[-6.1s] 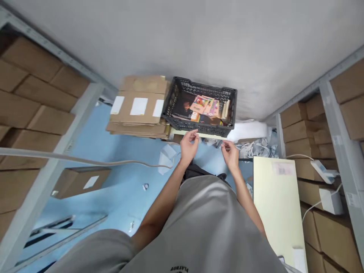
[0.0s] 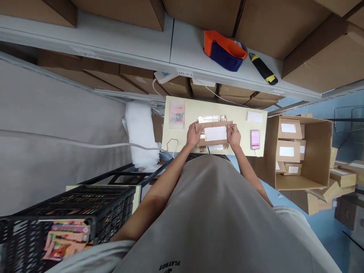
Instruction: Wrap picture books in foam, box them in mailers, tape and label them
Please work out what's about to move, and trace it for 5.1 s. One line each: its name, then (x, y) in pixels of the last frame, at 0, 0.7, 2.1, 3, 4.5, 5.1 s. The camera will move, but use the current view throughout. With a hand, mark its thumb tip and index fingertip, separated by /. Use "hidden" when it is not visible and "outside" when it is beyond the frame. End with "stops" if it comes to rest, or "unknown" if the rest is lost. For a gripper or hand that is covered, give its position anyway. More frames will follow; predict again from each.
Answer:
orange and blue tape dispenser: (225, 51) (225, 51) (200, 115) (208, 129) (207, 142) (222, 133)
left hand: (203, 125)/(199, 122) (202, 121)/(200, 119) (196, 129)/(194, 126) (191, 134)/(192, 126) (194, 135)/(194, 137) (183, 131)/(184, 133)
right hand: (228, 126)/(228, 128) (226, 128)/(229, 120) (199, 129)/(202, 122) (212, 136)/(211, 130) (210, 148)/(216, 145) (221, 136)/(235, 139)

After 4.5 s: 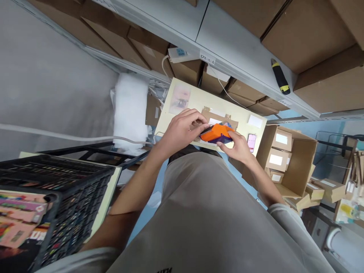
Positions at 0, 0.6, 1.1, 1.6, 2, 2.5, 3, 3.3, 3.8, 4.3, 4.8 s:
brown cardboard mailer box: (217, 124) (217, 124) (217, 124) (217, 124) (213, 129) (220, 131) (221, 130) (222, 131) (218, 132) stops
orange and blue tape dispenser: (217, 133) (230, 131) (225, 130) (224, 130) (224, 131) (255, 140) (245, 137) (243, 135) (263, 77) (244, 52) (248, 51)
left hand: (207, 124)/(205, 126) (187, 119)/(186, 122) (189, 121)/(188, 123) (194, 119)/(193, 116) (211, 121)/(213, 114) (214, 121)/(212, 114) (214, 122)/(211, 114) (214, 122)/(212, 115) (251, 85)/(253, 87) (241, 77)/(246, 78) (198, 117)/(198, 116)
right hand: (216, 141)/(220, 140) (227, 132)/(239, 138) (221, 129)/(228, 133) (220, 129)/(227, 133) (222, 131)/(229, 135) (254, 141)/(261, 145) (241, 138)/(246, 137) (240, 138)/(243, 138) (267, 85)/(268, 83) (250, 63)/(251, 52) (243, 117)/(246, 109)

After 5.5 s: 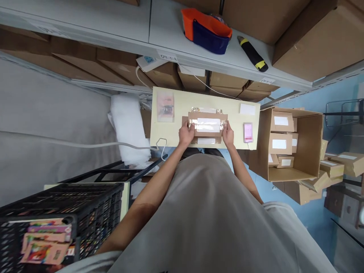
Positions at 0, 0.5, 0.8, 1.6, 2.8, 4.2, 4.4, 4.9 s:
brown cardboard mailer box: (207, 127) (207, 126) (205, 112) (204, 117) (203, 113) stops
left hand: (195, 123)/(191, 120) (193, 124)/(189, 120) (182, 120)/(183, 113) unknown
right hand: (224, 124)/(227, 120) (224, 123)/(226, 122) (226, 122)/(227, 118) (227, 116)/(224, 115) (214, 120)/(215, 117) (199, 117)/(199, 112) (196, 121)/(197, 118) (205, 125)/(205, 123)

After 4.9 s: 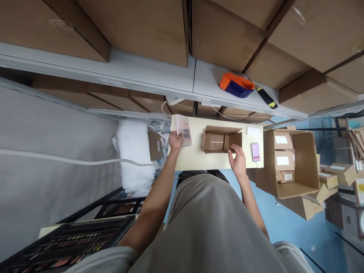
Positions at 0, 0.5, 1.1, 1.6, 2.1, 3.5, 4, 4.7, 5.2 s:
foam-wrapped pink picture book: (183, 130) (217, 137) (230, 137) (219, 141) (219, 141) hidden hidden hidden hidden
orange and blue tape dispenser: (237, 85) (237, 85) (237, 85) (237, 85) (237, 85) (237, 85) (237, 85) (232, 82) (223, 127)
left hand: (180, 133)/(179, 132) (211, 142)/(206, 139) (227, 133)/(230, 123) (212, 142)/(214, 140) (213, 142)/(215, 139) (207, 139)/(208, 138) (203, 142)/(204, 140) (221, 101)/(225, 98) (218, 142)/(215, 138)
right hand: (230, 150)/(228, 147) (231, 140)/(218, 136) (236, 136)/(226, 131) (227, 140)/(223, 140) (217, 135)/(218, 130) (235, 141)/(233, 139) (235, 143)/(232, 141) (236, 87)/(241, 78) (222, 139)/(218, 131)

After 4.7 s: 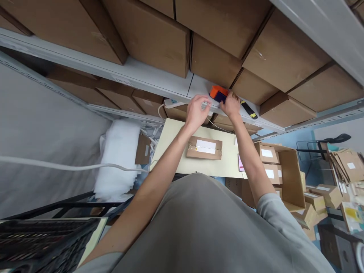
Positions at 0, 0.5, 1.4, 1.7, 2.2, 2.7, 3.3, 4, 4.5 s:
orange and blue tape dispenser: (220, 95) (206, 125) (215, 146) (217, 147) (210, 154) (210, 151) (200, 154) (208, 148) (208, 148)
left hand: (207, 105)/(210, 104) (200, 138)/(198, 135) (208, 145)/(209, 142) (210, 146)/(211, 148) (201, 147)/(201, 149) (192, 145)/(192, 146) (187, 146)/(183, 148) (181, 145)/(178, 146) (189, 147)/(187, 149)
right hand: (223, 99)/(227, 93) (203, 134)/(202, 130) (215, 154)/(214, 149) (217, 156)/(215, 150) (215, 162)/(214, 157) (213, 157)/(215, 157) (198, 155)/(207, 159) (205, 149)/(214, 151) (204, 149)/(213, 151)

